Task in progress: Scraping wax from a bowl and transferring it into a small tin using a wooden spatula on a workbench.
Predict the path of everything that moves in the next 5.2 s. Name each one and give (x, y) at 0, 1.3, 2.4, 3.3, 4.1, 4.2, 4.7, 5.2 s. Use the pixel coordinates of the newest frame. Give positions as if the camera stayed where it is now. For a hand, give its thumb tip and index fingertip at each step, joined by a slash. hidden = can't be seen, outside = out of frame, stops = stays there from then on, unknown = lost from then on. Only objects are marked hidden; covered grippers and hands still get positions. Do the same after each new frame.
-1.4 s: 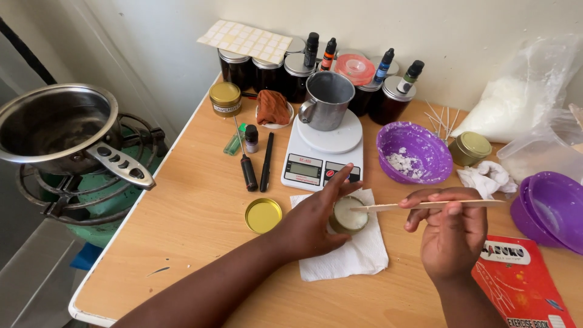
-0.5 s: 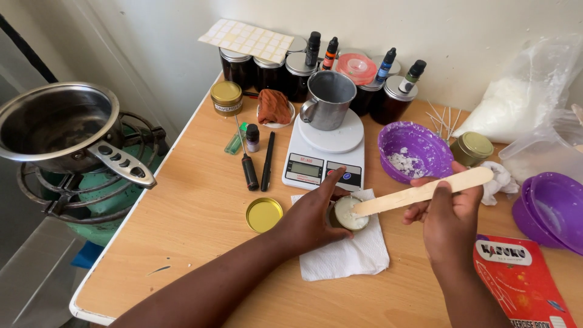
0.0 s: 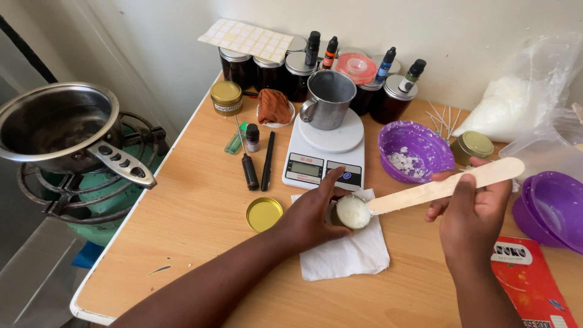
wooden spatula: (445, 188) (409, 187) (429, 199) (432, 192) (435, 187) (429, 187) (407, 197) (441, 194)
right hand: (469, 177)/(472, 167) (432, 180)/(433, 172) (442, 197)/(447, 191) (452, 189)/(449, 181) (448, 178)/(455, 176) (444, 177)/(450, 175) (427, 190)/(430, 183) (449, 187)/(457, 183)

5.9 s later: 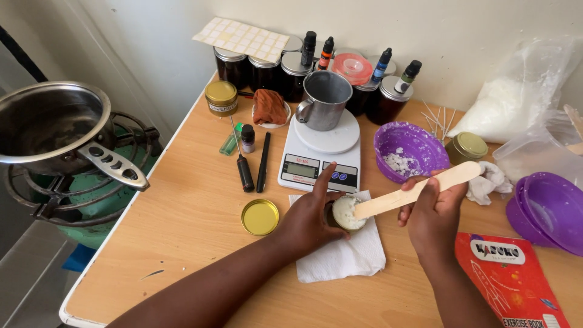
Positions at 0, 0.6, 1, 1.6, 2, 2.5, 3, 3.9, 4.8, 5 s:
wooden spatula: (417, 190) (436, 195) (433, 201) (433, 193) (425, 188) (404, 187) (435, 192) (427, 192) (405, 194) (432, 192)
right hand: (432, 182)/(434, 180) (451, 188)/(453, 181) (441, 197)/(447, 192) (444, 187)/(451, 183) (439, 180)/(443, 176) (424, 179)/(422, 171) (445, 184)/(448, 178) (448, 183)/(446, 176) (424, 186)/(424, 180) (447, 184)/(446, 181)

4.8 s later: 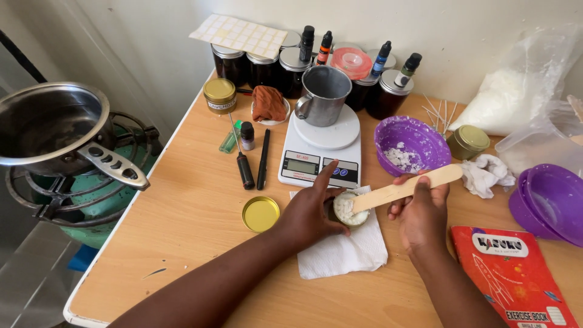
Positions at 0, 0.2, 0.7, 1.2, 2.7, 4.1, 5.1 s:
wooden spatula: (406, 189) (433, 186) (430, 185) (409, 189) (414, 185) (422, 184) (427, 193)
right hand: (426, 181)/(425, 174) (448, 178)/(448, 175) (438, 177)/(448, 169) (426, 181)/(428, 174) (429, 178)/(430, 171) (436, 181)/(427, 175) (450, 184)/(436, 188)

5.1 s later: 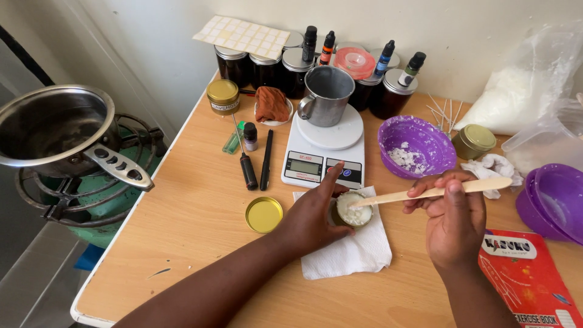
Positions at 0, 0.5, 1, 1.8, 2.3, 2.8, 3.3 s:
wooden spatula: (431, 192) (439, 190) (428, 187) (429, 193) (426, 205) (415, 221) (434, 201)
right hand: (455, 184)/(440, 187) (463, 181)/(448, 185) (454, 179)/(439, 182) (454, 185)/(438, 185) (441, 205)/(427, 195) (424, 229)/(411, 214) (437, 201)/(433, 194)

